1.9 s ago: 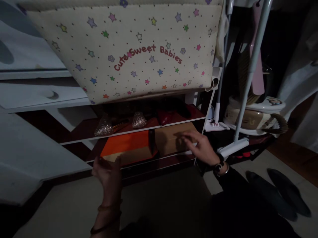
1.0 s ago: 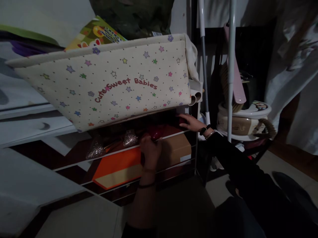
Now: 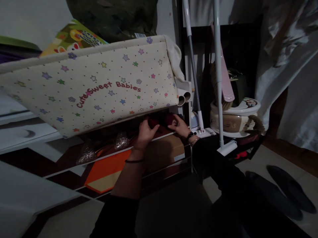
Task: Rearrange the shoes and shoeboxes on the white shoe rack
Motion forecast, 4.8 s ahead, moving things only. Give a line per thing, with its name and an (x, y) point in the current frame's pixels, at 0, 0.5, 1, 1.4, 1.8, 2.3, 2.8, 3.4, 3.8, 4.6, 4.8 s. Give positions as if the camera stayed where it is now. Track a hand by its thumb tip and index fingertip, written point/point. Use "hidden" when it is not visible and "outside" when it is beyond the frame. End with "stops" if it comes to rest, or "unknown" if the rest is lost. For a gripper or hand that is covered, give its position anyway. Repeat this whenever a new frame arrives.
glittery high-heeled shoe: (86, 153) (86, 153) (86, 153) (86, 153) (86, 153) (87, 155) (89, 144) (95, 141) (91, 144) (86, 146) (88, 145)
glittery high-heeled shoe: (121, 141) (121, 141) (121, 141) (121, 141) (121, 141) (120, 142) (126, 131) (121, 134) (120, 135) (117, 136) (117, 136)
left hand: (158, 125)/(150, 116) (156, 127)/(153, 117) (155, 127)/(152, 116) (155, 132)/(148, 119) (108, 161)/(95, 157) (100, 155)/(84, 159) (97, 145)/(83, 138) (109, 148)/(87, 139) (102, 153)/(85, 140) (102, 155)/(85, 142) (104, 156)/(88, 145)
right hand: (168, 127)/(170, 114) (165, 127)/(168, 115) (165, 128)/(168, 115) (167, 130)/(172, 116) (151, 152)/(142, 140) (122, 145)/(113, 142) (117, 131)/(122, 130) (120, 145)/(124, 131) (122, 149)/(125, 130) (125, 151)/(129, 128) (130, 154)/(132, 131)

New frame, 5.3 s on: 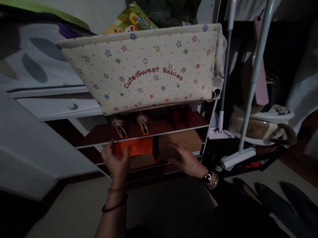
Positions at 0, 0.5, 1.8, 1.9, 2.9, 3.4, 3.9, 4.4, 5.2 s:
left hand: (128, 145)/(114, 138) (142, 131)/(133, 128) (134, 130)/(119, 117) (133, 132)/(114, 118) (161, 177)/(142, 142) unknown
right hand: (170, 160)/(166, 144) (172, 162)/(169, 155) (135, 130)/(140, 115) (137, 133)/(145, 115) (189, 170)/(192, 131) (198, 186)/(196, 139) (200, 183)/(194, 138) (175, 170)/(187, 178) (186, 157)/(184, 144)

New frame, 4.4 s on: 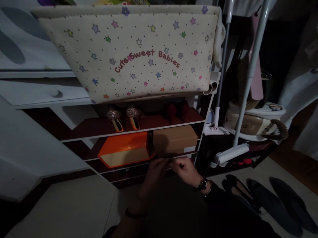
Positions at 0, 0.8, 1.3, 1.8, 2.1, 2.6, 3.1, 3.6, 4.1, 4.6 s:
orange shoebox: (125, 149) (125, 149) (125, 149) (125, 149) (125, 149) (115, 152) (104, 154) stops
brown cardboard shoebox: (175, 140) (177, 140) (184, 140) (185, 140) (184, 140) (183, 140) (182, 140) (185, 140) (181, 140) (177, 139)
left hand: (169, 157)/(164, 166) (164, 160)/(162, 158) (172, 167)/(172, 161) (154, 155)/(156, 155) (148, 156)/(150, 154) (124, 166)/(121, 166) (92, 167)/(98, 166) (92, 174)/(101, 172) (100, 178)/(110, 170) (96, 180)/(107, 172)
right hand: (169, 164)/(181, 172) (181, 152)/(179, 138) (182, 157)/(176, 149) (185, 155)/(178, 149) (185, 155)/(177, 149) (184, 155)/(177, 148) (180, 158)/(180, 143) (187, 154)/(188, 143) (171, 154)/(173, 141) (165, 152)/(168, 136)

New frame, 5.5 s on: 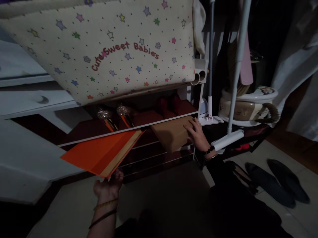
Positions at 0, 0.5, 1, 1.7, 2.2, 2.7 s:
dark red high-heeled shoe: (164, 108) (164, 108) (160, 106) (149, 115) stops
glittery high-heeled shoe: (105, 116) (105, 116) (105, 116) (105, 116) (106, 115) (121, 121)
glittery high-heeled shoe: (123, 112) (123, 112) (123, 112) (123, 112) (123, 112) (137, 115)
left hand: (101, 181)/(108, 174) (148, 151)/(145, 153) (163, 111)/(157, 103) (153, 123)/(145, 114) (116, 119)/(98, 108) (115, 129)/(126, 117)
right hand: (191, 137)/(185, 127) (194, 122)/(196, 108) (176, 109)/(170, 98) (190, 110)/(182, 106) (124, 121)/(120, 105) (133, 115)/(136, 106)

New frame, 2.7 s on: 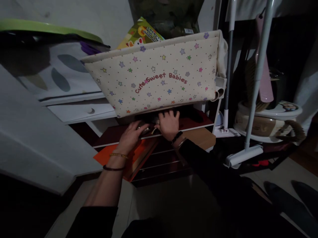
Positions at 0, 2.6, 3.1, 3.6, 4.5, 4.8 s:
glittery high-heeled shoe: (143, 129) (131, 133) stops
left hand: (138, 136)/(147, 125) (182, 181)/(186, 179) (185, 193)/(188, 185) (186, 196)/(188, 187) (148, 171)/(161, 190) (147, 172)/(162, 190)
right hand: (155, 125)/(158, 117) (177, 176)/(178, 179) (184, 183)/(186, 185) (187, 186)/(188, 183) (215, 155)/(204, 174) (212, 154)/(205, 174)

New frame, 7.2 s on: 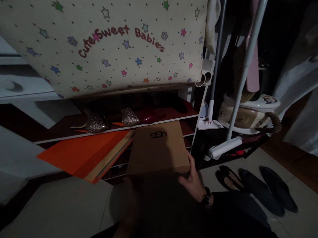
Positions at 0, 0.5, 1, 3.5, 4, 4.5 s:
orange shoebox: (88, 154) (88, 154) (88, 154) (111, 148) stops
brown cardboard shoebox: (158, 151) (163, 144) (169, 136) stops
right hand: (179, 173)/(186, 151) (186, 153)/(189, 141) (189, 137)/(190, 129) (128, 157)/(132, 148) (128, 157)/(131, 148) (148, 182)/(141, 169)

